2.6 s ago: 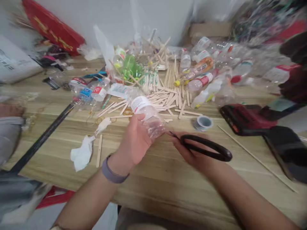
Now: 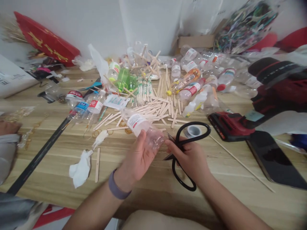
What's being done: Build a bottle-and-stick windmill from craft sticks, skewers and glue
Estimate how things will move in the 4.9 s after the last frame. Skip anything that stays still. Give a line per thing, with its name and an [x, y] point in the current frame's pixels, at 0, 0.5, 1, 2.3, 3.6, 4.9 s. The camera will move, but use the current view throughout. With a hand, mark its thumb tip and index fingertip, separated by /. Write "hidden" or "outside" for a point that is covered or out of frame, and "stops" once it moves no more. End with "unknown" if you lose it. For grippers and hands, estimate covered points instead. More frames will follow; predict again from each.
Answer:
clear plastic bottle with red and white label: [142, 129] [147, 130] [145, 130] [147, 133] [150, 136] [147, 136]
large black scissors: [181, 151] [182, 151] [185, 153] [189, 153] stops
left hand: [146, 125]/[155, 128] [157, 130]/[161, 130] [156, 129]/[157, 128] [156, 132]/[162, 131] [166, 139]/[169, 135] [156, 135]/[160, 131]
right hand: [167, 140]/[165, 148] [169, 141]/[168, 147] [170, 143]/[167, 143] [173, 143]/[170, 143] [175, 142]/[173, 146] [175, 141]/[172, 146]

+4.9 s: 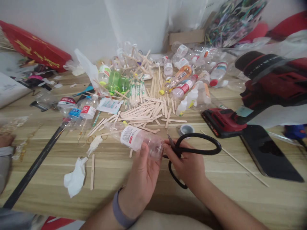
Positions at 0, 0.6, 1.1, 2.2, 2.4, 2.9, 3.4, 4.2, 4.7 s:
clear plastic bottle with red and white label: [137, 141] [141, 141] [136, 139] [134, 138] [145, 145] [133, 144] [137, 142] [118, 137] [119, 137]
large black scissors: [181, 154] [183, 153] [180, 154] [189, 146] [194, 139] [166, 134] [170, 145] [167, 152] [167, 151]
left hand: [146, 139]/[151, 134] [148, 142]/[154, 136] [149, 141]/[154, 135] [135, 138]/[146, 135] [145, 150]/[157, 143] [125, 149]/[143, 142] [128, 144]/[147, 140] [120, 135]/[133, 130] [125, 133]/[133, 130]
right hand: [166, 143]/[163, 148] [168, 143]/[167, 150] [164, 143]/[162, 144] [175, 134]/[175, 138] [195, 125]/[181, 124] [196, 124]/[191, 136] [170, 151]/[157, 137] [162, 151]/[161, 140] [163, 148]/[163, 139]

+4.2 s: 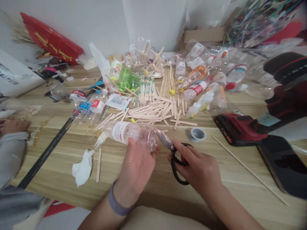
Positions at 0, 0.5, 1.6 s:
clear plastic bottle with red and white label: [130, 134] [130, 134] [137, 134]
large black scissors: [177, 155] [177, 153] [180, 161]
left hand: [132, 132]/[144, 129] [136, 130]/[144, 128] [138, 138]/[147, 134]
right hand: [171, 152]/[171, 141] [173, 150]/[173, 140] [180, 160]/[173, 148]

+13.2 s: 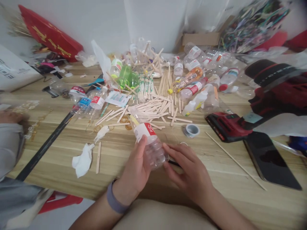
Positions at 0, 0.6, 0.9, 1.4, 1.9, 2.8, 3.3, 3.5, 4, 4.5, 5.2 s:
clear plastic bottle with red and white label: [149, 141] [134, 132] [133, 130] [135, 132] [138, 132] [139, 134] [140, 134] [140, 134] [141, 133] [141, 133] [139, 132]
large black scissors: [174, 163] [170, 160] [182, 161] [182, 161] [181, 159] [180, 162] [182, 160] [182, 158] [183, 157] [183, 159] [180, 165]
left hand: [144, 136]/[154, 136] [124, 127]/[137, 126] [126, 127]/[135, 122] [127, 124]/[138, 125] [132, 128]/[139, 125] [134, 129]/[139, 125] [133, 128]/[139, 125] [133, 127]/[139, 125] [135, 127]/[140, 124] [136, 127]/[142, 124] [133, 126]/[140, 122]
right hand: [166, 159]/[160, 148] [179, 165]/[168, 153] [180, 163]/[174, 148] [173, 167]/[174, 151] [177, 160]/[175, 150] [174, 164]/[172, 155] [172, 166]/[177, 151] [172, 162]/[177, 149] [175, 160]/[180, 147] [172, 162]/[178, 150] [168, 171]/[173, 157]

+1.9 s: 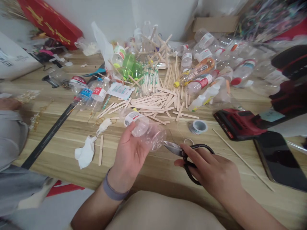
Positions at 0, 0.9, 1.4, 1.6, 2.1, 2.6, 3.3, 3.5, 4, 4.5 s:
large black scissors: [188, 157] [187, 160] [189, 158] [189, 156] [190, 155] [190, 157] [187, 163] [186, 164] [186, 165] [196, 166]
right hand: [184, 157]/[181, 147] [181, 161]/[178, 152] [179, 163]/[183, 149] [179, 160]/[183, 146] [181, 157]/[186, 144] [178, 160]/[185, 147] [174, 169]/[179, 154] [172, 172]/[177, 152] [173, 170]/[179, 157] [190, 174]/[178, 157]

